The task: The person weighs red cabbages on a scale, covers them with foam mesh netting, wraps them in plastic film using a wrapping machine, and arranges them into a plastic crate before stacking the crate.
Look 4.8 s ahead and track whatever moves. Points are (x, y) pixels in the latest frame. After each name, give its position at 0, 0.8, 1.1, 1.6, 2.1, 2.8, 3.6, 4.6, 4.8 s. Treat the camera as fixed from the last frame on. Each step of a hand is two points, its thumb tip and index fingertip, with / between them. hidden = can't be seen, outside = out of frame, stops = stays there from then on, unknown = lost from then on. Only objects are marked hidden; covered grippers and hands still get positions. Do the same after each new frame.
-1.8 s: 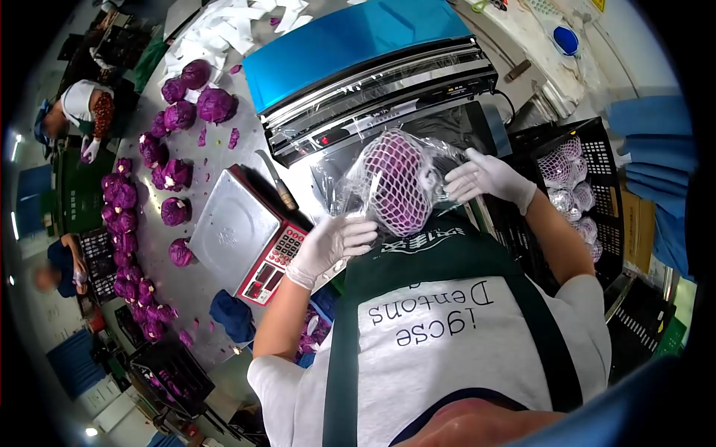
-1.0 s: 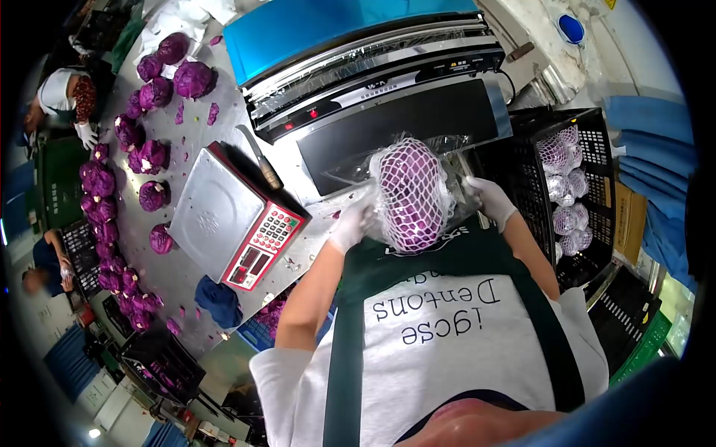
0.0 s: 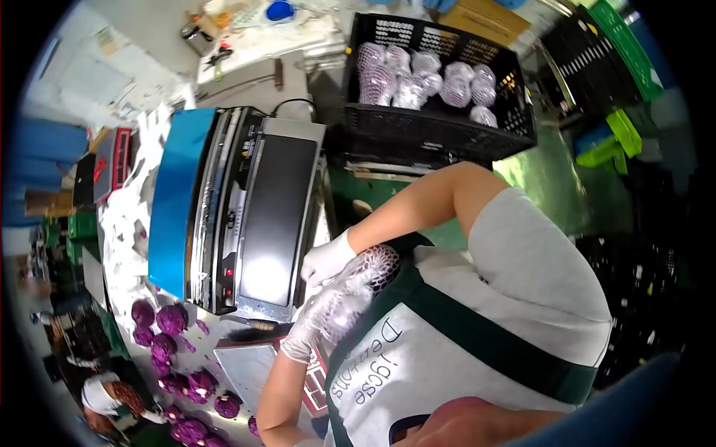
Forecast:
film-wrapped netted cabbage pack: (356, 291) (441, 113) (453, 97) (439, 110) (433, 61) hidden hidden hidden hidden
white foam mesh sleeve: hidden hidden hidden hidden hidden hidden hidden (141, 367) (159, 359)
left hand: (338, 296)/(345, 277) (414, 86)/(398, 77) (416, 96)/(409, 87) (415, 106)/(406, 94) (287, 133)/(262, 127) outside unknown
right hand: (313, 289)/(314, 287) (435, 87)/(417, 100) (470, 81)/(451, 85) (459, 95)/(449, 108) (389, 9)/(371, 9) (234, 420)/outside (110, 403)/(98, 425) (152, 346)/(143, 353) (166, 335)/(156, 340)

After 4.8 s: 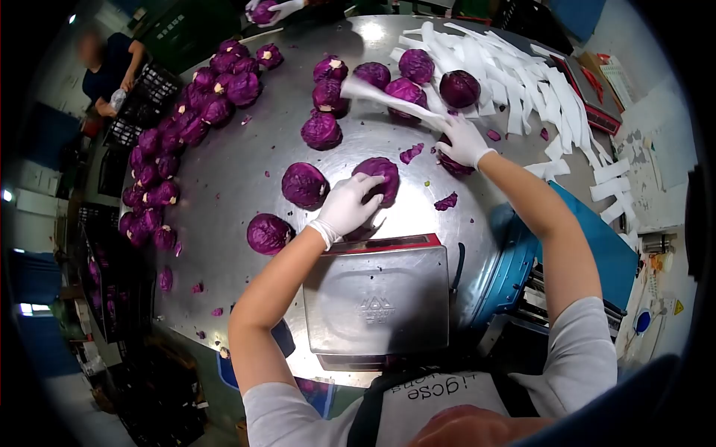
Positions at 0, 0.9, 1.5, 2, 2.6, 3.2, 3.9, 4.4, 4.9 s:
round red cabbage: (321, 131) (389, 174) (388, 279) (388, 279) (388, 279) (392, 294) (394, 308) stops
red cabbage with white stem: (330, 70) (330, 70) (330, 70) (324, 80) (323, 282) (343, 299) stops
white foam mesh sleeve: (394, 102) (422, 78) (424, 110) (424, 109) (416, 125) (398, 256) (610, 411) (464, 431) (496, 419)
left hand: (378, 199)/(378, 181) (395, 192)/(387, 147) (344, 88)/(317, 65) (322, 65)/(310, 80) (327, 305)/(312, 255) (343, 316)/(322, 287) (309, 352)/(300, 335) (440, 403)/(437, 373) (442, 404)/(445, 399)
right hand: (440, 140)/(432, 115) (437, 130)/(441, 103) (405, 166)/(409, 142) (404, 167)/(407, 145) (402, 189)/(407, 163) (393, 295)/(409, 268) (589, 393)/(579, 389) (442, 391)/(439, 386) (474, 386)/(472, 374)

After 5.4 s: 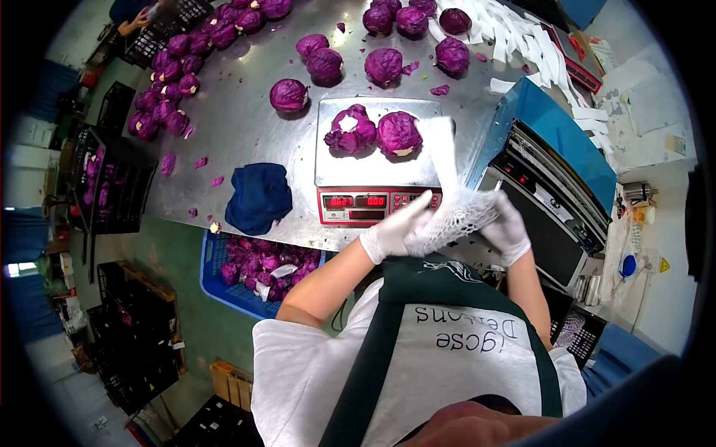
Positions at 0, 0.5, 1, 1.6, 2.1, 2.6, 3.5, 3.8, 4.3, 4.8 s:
round red cabbage: (399, 133) (399, 133) (399, 133) (434, 219) (417, 153) (410, 144) (576, 150) (576, 156) (585, 158) (585, 158)
red cabbage with white stem: (351, 131) (351, 131) (351, 131) (373, 230) (370, 172) (370, 147) (583, 122) (594, 138) stops
white foam mesh sleeve: (453, 208) (435, 198) (384, 121) (403, 221) (393, 162) (389, 148) (589, 139) (594, 150) stops
clear plastic film sheet: hidden hidden hidden hidden hidden hidden hidden hidden (566, 186) (616, 162)
left hand: (431, 195)/(461, 207) (406, 185)/(423, 173) (341, 104)/(331, 100) (353, 196)/(379, 210) (352, 186)/(359, 184) (300, 147)/(326, 151) (585, 105)/(586, 97) (598, 125)/(599, 122) (540, 156)/(551, 164) (609, 85)/(614, 82)
right hand: (499, 196)/(482, 195) (463, 196)/(464, 183) (427, 114)/(426, 112) (446, 178)/(429, 179) (439, 177)/(431, 174) (453, 157)/(441, 160) (599, 177)/(596, 171) (598, 184)/(593, 179) (590, 206)/(587, 203) (635, 165)/(634, 150)

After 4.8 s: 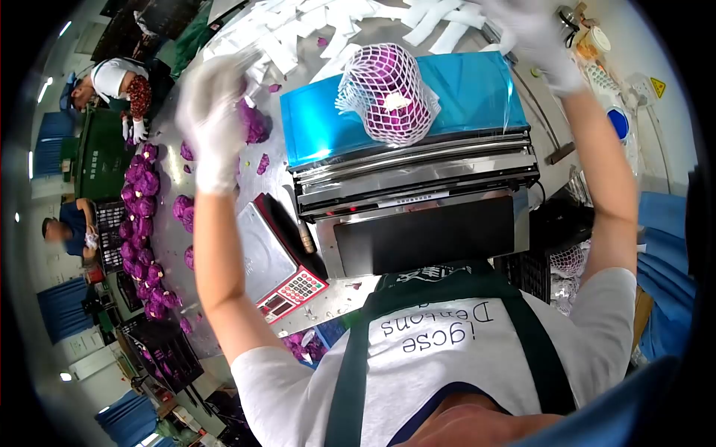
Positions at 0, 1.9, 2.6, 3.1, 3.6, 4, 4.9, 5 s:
round red cabbage: (397, 114) (423, 310) (433, 303) (436, 315) hidden hidden hidden hidden
red cabbage with white stem: (381, 69) (425, 276) (426, 269) (430, 281) hidden hidden hidden hidden
white foam mesh sleeve: (388, 95) (424, 288) (431, 282) (438, 293) (409, 354) (402, 342) (499, 358) (517, 353)
clear plastic film sheet: (392, 117) (430, 266) (424, 269) (461, 282) (433, 325) (411, 327) (488, 348) (507, 345)
left hand: (244, 71)/(245, 53) (337, 285)/(358, 286) (345, 287)/(353, 291) (436, 275)/(458, 279) (405, 367)/(437, 341) (364, 362)/(379, 353) (563, 357)/(561, 352) (586, 344)/(583, 342)
right hand: (460, 52)/(438, 30) (504, 276)/(499, 274) (495, 278)/(491, 281) (519, 288)/(509, 289) (374, 347)/(376, 342) (367, 324)/(371, 321) (551, 363)/(532, 345) (568, 365)/(555, 347)

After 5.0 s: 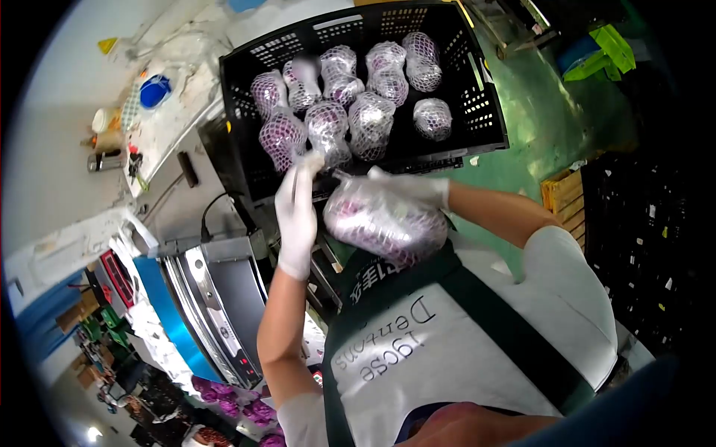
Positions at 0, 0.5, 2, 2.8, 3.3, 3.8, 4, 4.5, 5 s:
white foam mesh sleeve: (385, 220) (495, 129) (406, 134) (406, 134) (406, 134) (406, 134) (406, 134) (406, 134) hidden
clear plastic film sheet: (385, 220) (495, 129) (406, 134) (406, 134) (406, 134) (406, 134) (406, 134) (406, 134) hidden
small single wrapped cabbage: (432, 118) (448, 113) (444, 132) (444, 132) (444, 132) (444, 132) (444, 132) (444, 132) hidden
black plastic crate: (358, 103) (358, 103) (361, 96) (383, 115) (532, 141) (610, 174) (645, 175) hidden (670, 198)
left hand: (310, 169)/(322, 157) (449, 117)/(434, 111) (248, 90)/(238, 85) (230, 123)/(236, 129) (435, 74)/(430, 82) (608, 87)/(608, 88) (651, 96)/(651, 96) unknown
right hand: (371, 171)/(351, 189) (515, 82)/(480, 78) (473, 68)/(474, 57) (501, 79)/(500, 87) (616, 184)/(607, 184) (640, 242)/(636, 244) (666, 247)/(663, 248) unknown

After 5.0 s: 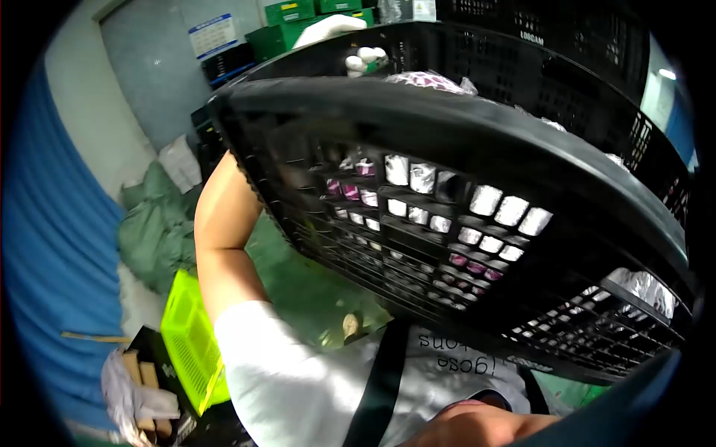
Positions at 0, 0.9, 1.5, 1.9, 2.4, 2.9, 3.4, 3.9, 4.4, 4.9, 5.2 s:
black plastic crate: (459, 212) (486, 185) (490, 198) (498, 176) (536, 155) hidden hidden hidden hidden hidden hidden
left hand: (357, 17)/(381, 41) (347, 85)/(356, 82) (339, 134)/(350, 124) (363, 167)/(371, 159) (439, 342)/(443, 340) (474, 400)/(470, 401) unknown

